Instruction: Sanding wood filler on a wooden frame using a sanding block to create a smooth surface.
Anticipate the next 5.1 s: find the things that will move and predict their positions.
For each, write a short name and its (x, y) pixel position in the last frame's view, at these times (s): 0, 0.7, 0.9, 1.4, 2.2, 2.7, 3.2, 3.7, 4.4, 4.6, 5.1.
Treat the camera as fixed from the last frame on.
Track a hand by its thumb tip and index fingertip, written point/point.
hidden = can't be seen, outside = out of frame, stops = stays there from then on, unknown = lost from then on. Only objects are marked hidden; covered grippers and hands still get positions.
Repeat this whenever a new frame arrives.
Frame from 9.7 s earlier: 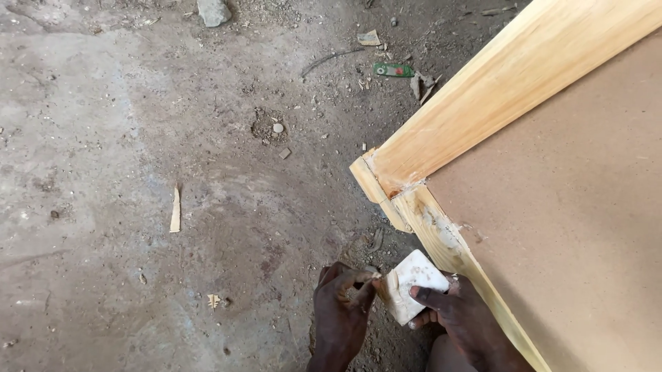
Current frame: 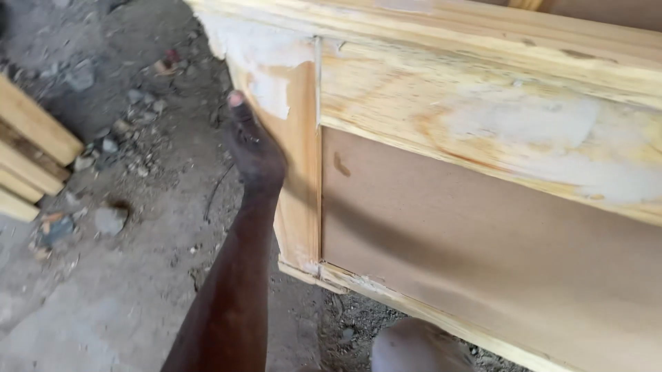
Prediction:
white rectangular filler scraper: hidden hidden (613, 249) (381, 260) (335, 246) (315, 229) (308, 230) (267, 289) (366, 250) (352, 242) (324, 237)
left hand: (240, 103)/(254, 100) (230, 128)/(242, 119) (239, 157)/(230, 147) (255, 153)/(240, 152) (252, 144)/(265, 169) (240, 140)/(258, 131) (238, 137)/(243, 141) (240, 141)/(244, 130) (235, 138)/(242, 133) (238, 140)/(245, 132) (232, 130)/(259, 134)

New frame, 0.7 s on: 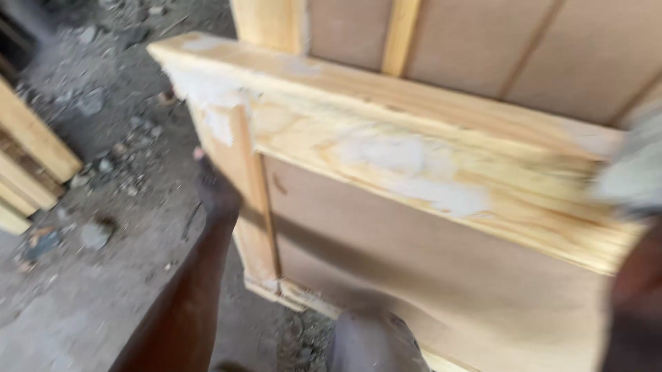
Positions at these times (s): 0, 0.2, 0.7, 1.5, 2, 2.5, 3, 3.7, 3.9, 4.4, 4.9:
white rectangular filler scraper: hidden (474, 255) (317, 271) (285, 261) (270, 245) (264, 247) (224, 301) (310, 264) (298, 256) (275, 251) (274, 242)
left hand: (201, 155)/(216, 149) (210, 180)/(202, 171) (223, 177)/(209, 176) (217, 169)/(230, 191) (206, 165)/(229, 159) (204, 162)/(216, 168) (205, 165)/(216, 157) (201, 163)/(215, 160) (204, 164)/(219, 160) (200, 156)/(228, 161) (198, 163)/(209, 158)

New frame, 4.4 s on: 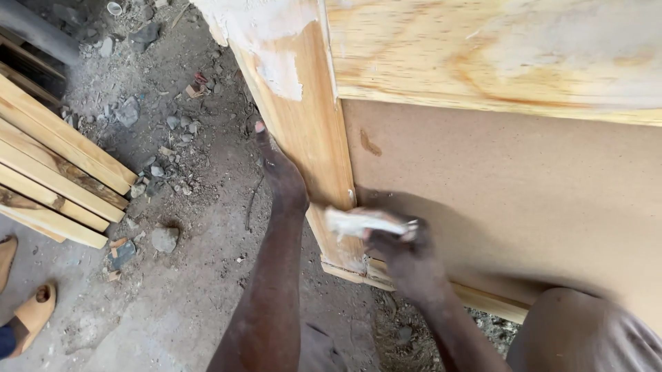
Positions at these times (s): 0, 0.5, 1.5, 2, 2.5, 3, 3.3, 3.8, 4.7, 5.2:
white rectangular filler scraper: (366, 223) (369, 212) (352, 195) (401, 196) (369, 205) (414, 197) (371, 179) (396, 181) (343, 161) (414, 179)
left hand: (260, 123)/(288, 128) (261, 131)/(266, 128) (263, 132)/(272, 135) (264, 133)/(291, 134) (265, 133)/(281, 125) (272, 136)/(300, 141) (264, 133)/(290, 125) (271, 136)/(289, 163) (263, 138)/(303, 128) (262, 136)/(271, 128)
right hand: (371, 237)/(365, 209) (370, 223)/(371, 191) (344, 210)/(358, 169) (393, 204)/(389, 203) (366, 220)/(372, 189) (401, 205)/(403, 181) (366, 195)/(372, 152) (386, 190)/(386, 160) (342, 174)/(344, 131) (400, 184)/(409, 161)

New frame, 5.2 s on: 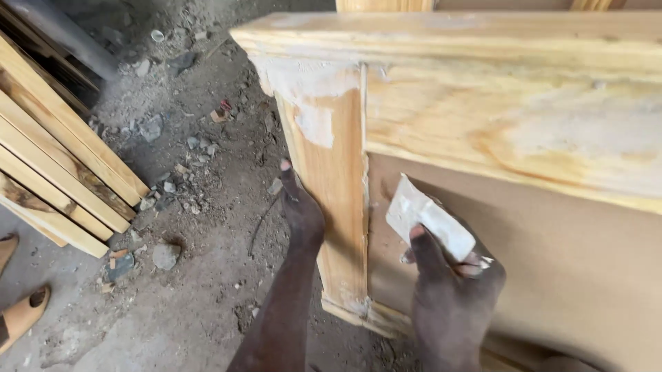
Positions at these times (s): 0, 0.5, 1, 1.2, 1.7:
white rectangular filler scraper: (427, 219) (416, 222) (396, 223) (388, 214) (402, 203)
right hand: (414, 223)/(423, 202) (408, 228)/(406, 218) (393, 234)/(390, 201) (386, 222)/(383, 193) (393, 212)/(396, 183)

